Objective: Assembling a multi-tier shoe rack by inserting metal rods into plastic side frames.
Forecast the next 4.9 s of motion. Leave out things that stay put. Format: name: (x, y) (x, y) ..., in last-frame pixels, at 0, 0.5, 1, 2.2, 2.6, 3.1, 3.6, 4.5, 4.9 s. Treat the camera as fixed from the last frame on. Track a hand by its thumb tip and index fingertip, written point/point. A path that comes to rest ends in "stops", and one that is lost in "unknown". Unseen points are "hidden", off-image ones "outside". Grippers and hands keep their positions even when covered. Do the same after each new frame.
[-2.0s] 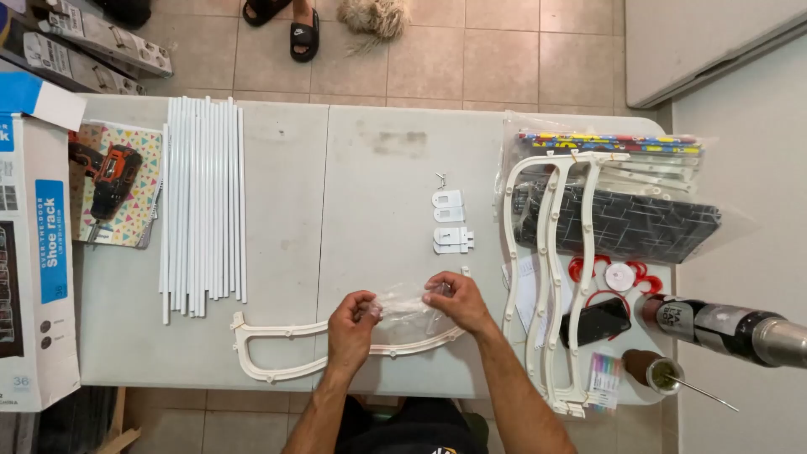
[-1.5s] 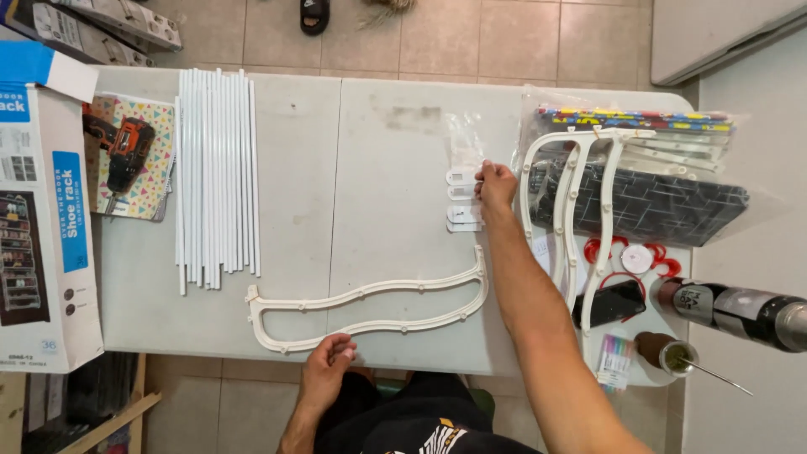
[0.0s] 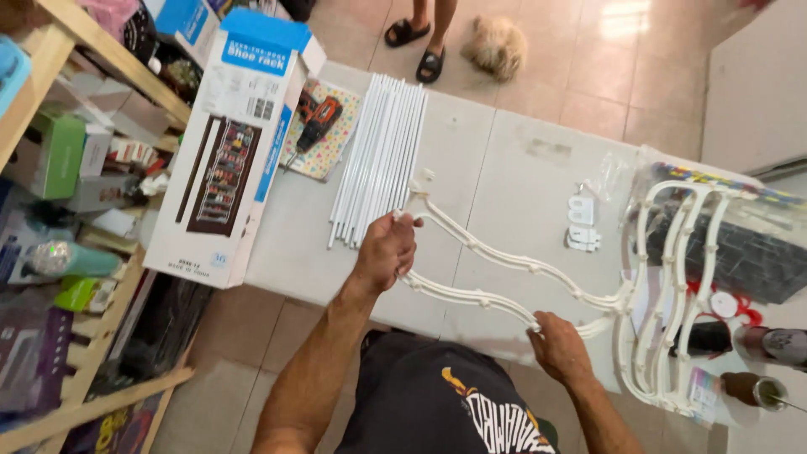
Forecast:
white wavy plastic side frame: (504, 277) (538, 236) (552, 221) (486, 279) (493, 304) (456, 310) (460, 315) (493, 260) (490, 264)
white wavy plastic side frame: (504, 282) (544, 242) (558, 227) (486, 288) (485, 311) (451, 316) (457, 323) stops
small rubber band: hidden (540, 192) (554, 185) (583, 290) (543, 269) stops
left hand: (408, 213)/(420, 224) (556, 235)/(543, 235) (580, 225)/(568, 228) (398, 254)/(421, 249) (383, 262)/(394, 273) (363, 268)/(376, 274) (367, 304)/(359, 301) (403, 251)/(395, 240) (406, 252)/(398, 238)
right hand: (531, 332)/(533, 318) (594, 239)/(604, 236) (602, 194)/(599, 199) (606, 280)/(610, 281) (618, 296)/(619, 299) (550, 339)/(550, 346) (555, 352)/(558, 357) (582, 286)/(590, 290) (571, 297)/(576, 303)

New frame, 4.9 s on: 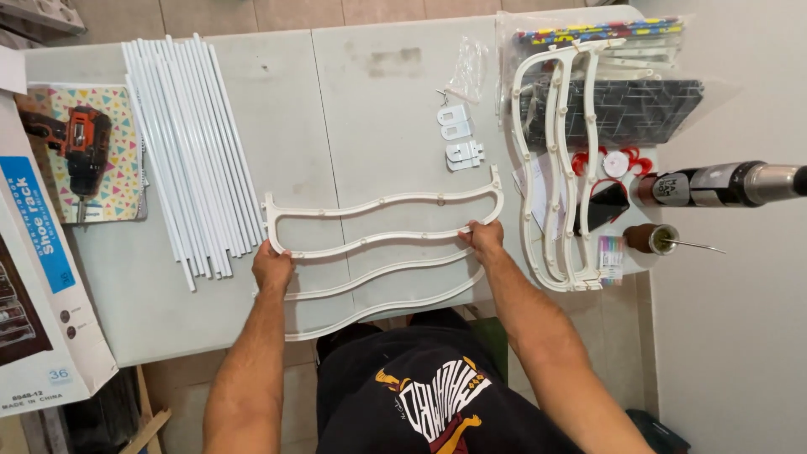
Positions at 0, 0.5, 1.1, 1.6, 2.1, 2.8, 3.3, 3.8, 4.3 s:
white wavy plastic side frame: (385, 219) (395, 199) (395, 199) (395, 199) (395, 199) (394, 203) stops
white wavy plastic side frame: (382, 291) (390, 284) (406, 265) stops
white metal rod: hidden hidden (228, 152) (228, 147) (446, 173) (375, 229) (352, 213) (365, 199) (363, 206)
left hand: (286, 253)/(272, 240) (273, 311)/(253, 316) (259, 259)/(260, 266) (258, 242)/(268, 253) (320, 279)/(321, 274) (334, 198)/(332, 194) (332, 198)/(329, 196) (336, 196)/(331, 195) (327, 193)/(323, 195)
right hand: (474, 222)/(482, 222) (479, 253)/(492, 248) (479, 277)/(497, 260) (432, 332)/(438, 321) (352, 227)/(358, 252) (309, 210)/(312, 213) (294, 203)/(296, 209) (307, 197)/(309, 206) (304, 202)/(306, 210)

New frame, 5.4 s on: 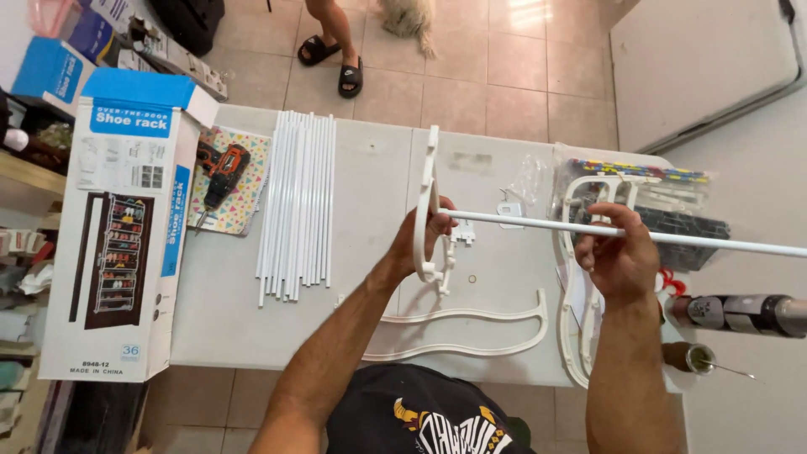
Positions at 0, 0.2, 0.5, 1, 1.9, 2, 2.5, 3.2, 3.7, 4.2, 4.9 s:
white wavy plastic side frame: (431, 221) (430, 214) (432, 245) (357, 307) (261, 330) (265, 328) (283, 336) (107, 448) (41, 447) (79, 361) (301, 243)
white metal rod: (624, 233) (647, 220) (644, 248) (560, 272) (484, 281) (482, 282) (482, 281) (301, 248) (230, 238) (291, 136) (563, 163)
white metal rod: hidden hidden hidden hidden hidden hidden hidden hidden (337, 185) (397, 183) (544, 221)
left hand: (447, 213)/(453, 215) (450, 209)/(452, 212) (447, 239)/(447, 236) (377, 311)/(375, 291) (308, 319)/(303, 308) (315, 325)/(306, 312) (326, 335)/(312, 318) (83, 424)/(136, 400) (7, 435)/(70, 412) (28, 334)/(92, 282) (291, 201)/(319, 223)
right hand: (629, 213)/(592, 209) (621, 263)/(614, 277) (565, 244)/(567, 233) (498, 271)/(507, 275) (415, 306)/(437, 285) (414, 308)/(437, 289) (406, 300)/(435, 299) (350, 282)/(346, 274) (344, 268)/(340, 251) (387, 260)/(394, 257) (683, 280)/(688, 257)

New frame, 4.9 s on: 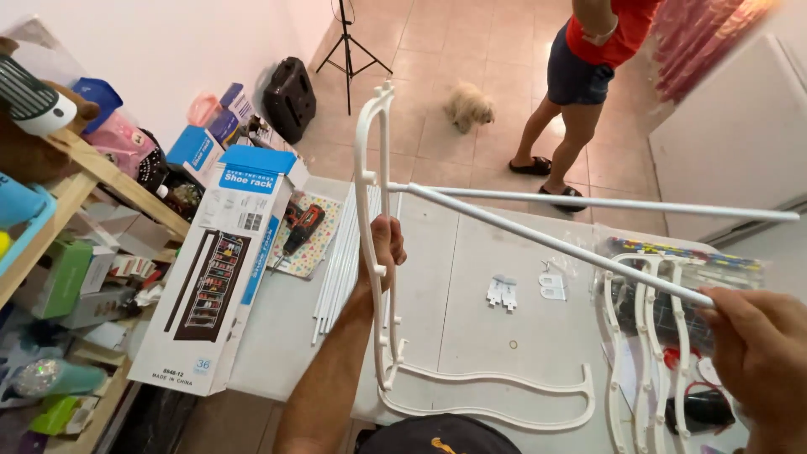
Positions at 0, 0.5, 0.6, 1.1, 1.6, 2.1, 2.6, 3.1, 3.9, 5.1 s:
white wavy plastic side frame: (380, 252) (379, 248) (381, 247) (385, 253) (408, 237) (421, 222) (449, 238) (445, 246) (453, 226) (437, 219)
white metal rod: (593, 203) (586, 212) (587, 213) (551, 280) (614, 226) (662, 280) (711, 293) (645, 236) (580, 260) (632, 229)
white metal rod: (580, 253) (571, 240) (572, 238) (564, 281) (641, 307) (605, 305) (629, 308) (622, 297) (615, 303) (625, 290)
left hand: (379, 218)/(393, 242) (380, 221)/(394, 240) (380, 221)/(395, 242) (397, 206)/(410, 177) (414, 186)/(418, 161) (440, 205)/(447, 177) (392, 242)/(433, 206) (420, 217)/(460, 244) (427, 217)/(446, 252) (420, 243)/(469, 261)
right hand: (708, 304)/(711, 286) (706, 284)/(709, 259) (703, 280)/(706, 255) (691, 289)/(689, 271) (644, 316)/(651, 297) (614, 317)/(631, 314) (625, 318)/(648, 321) (658, 316)/(663, 301) (673, 324)/(675, 318) (636, 304)/(658, 291)

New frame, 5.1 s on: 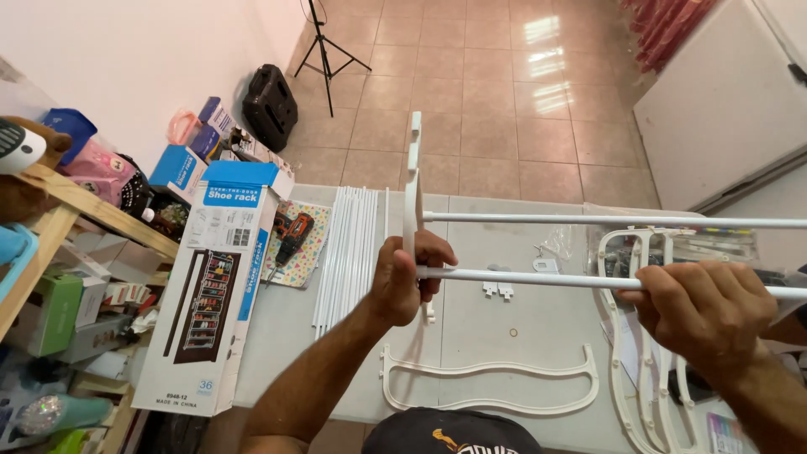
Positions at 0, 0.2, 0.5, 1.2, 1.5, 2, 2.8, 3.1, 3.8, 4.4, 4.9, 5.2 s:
white wavy plastic side frame: (415, 227) (416, 235) (420, 242) (414, 246) (417, 243) (442, 241) (332, 282) (329, 263) (370, 250) (402, 258) (413, 251) (428, 255)
white metal rod: (612, 221) (606, 231) (601, 240) (605, 240) (608, 241) (614, 246) (452, 218) (448, 203) (508, 177) (554, 209) (543, 220) (561, 230)
white metal rod: (612, 282) (607, 282) (606, 292) (604, 293) (607, 299) (622, 241) (477, 204) (472, 186) (537, 155) (568, 187) (573, 202) (598, 218)
white metal rod: (386, 250) (386, 250) (386, 250) (386, 250) (386, 250) (386, 250) (386, 250) (404, 249) (535, 299) (545, 280) (557, 275) (569, 281)
left hand: (399, 255)/(454, 265) (402, 254)/(456, 270) (412, 260)/(458, 274) (410, 298)/(454, 263) (422, 308)/(460, 274) (435, 289)/(432, 258) (326, 295)/(345, 296) (325, 275)/(344, 279) (358, 242)/(388, 240) (395, 244)/(419, 250) (408, 243)/(429, 254) (422, 248)/(443, 261)
right hand: (625, 294)/(647, 277) (623, 293)/(651, 289) (606, 292)/(637, 309) (616, 303)/(639, 300) (607, 301)/(632, 310) (627, 244)/(654, 271) (383, 312)/(380, 301) (416, 298)/(418, 294) (544, 308)/(533, 295) (539, 281)/(540, 277) (550, 277)/(552, 273) (537, 282)/(541, 277)

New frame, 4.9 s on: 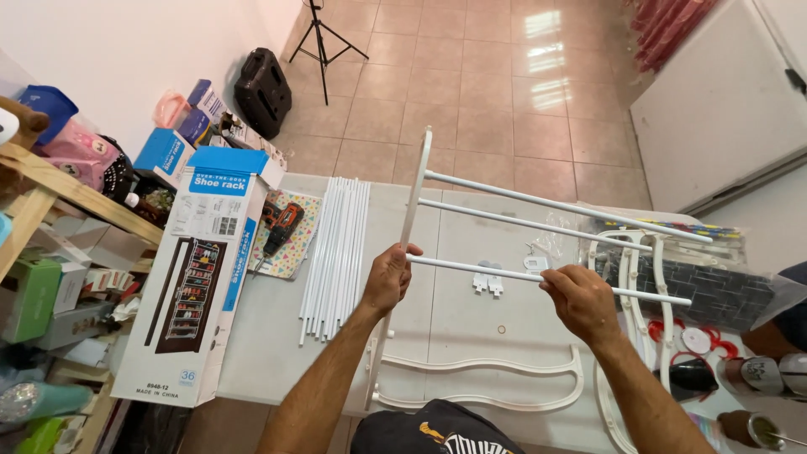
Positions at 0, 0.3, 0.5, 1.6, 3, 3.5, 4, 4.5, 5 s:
white wavy plastic side frame: (403, 252) (418, 257) (421, 256) (417, 258) (403, 249) (398, 256) (401, 256) (394, 248) (282, 289)
white metal rod: (536, 224) (554, 236) (615, 259) (569, 237) (565, 207) (561, 185) (566, 201) (546, 188) (388, 184)
white metal rod: (567, 207) (591, 225) (621, 233) (613, 231) (595, 205) (592, 164) (589, 191) (579, 177) (397, 153)
white metal rod: (549, 280) (560, 287) (555, 295) (572, 299) (567, 290) (597, 271) (592, 289) (568, 267) (416, 232)
left hand: (398, 244)/(420, 255) (412, 250)/(433, 263) (423, 264)/(432, 268) (433, 276)/(419, 269) (409, 268)/(422, 271) (375, 246)/(435, 262) (388, 263)/(444, 278) (397, 262)/(414, 255) (282, 323)/(303, 330)
right hand: (541, 282)/(543, 277) (527, 286)/(532, 281) (525, 296)/(531, 294) (526, 292)/(535, 298) (510, 283)/(525, 300) (510, 271)/(522, 266) (512, 289)/(529, 299) (492, 265)/(507, 277) (392, 318)/(395, 315)

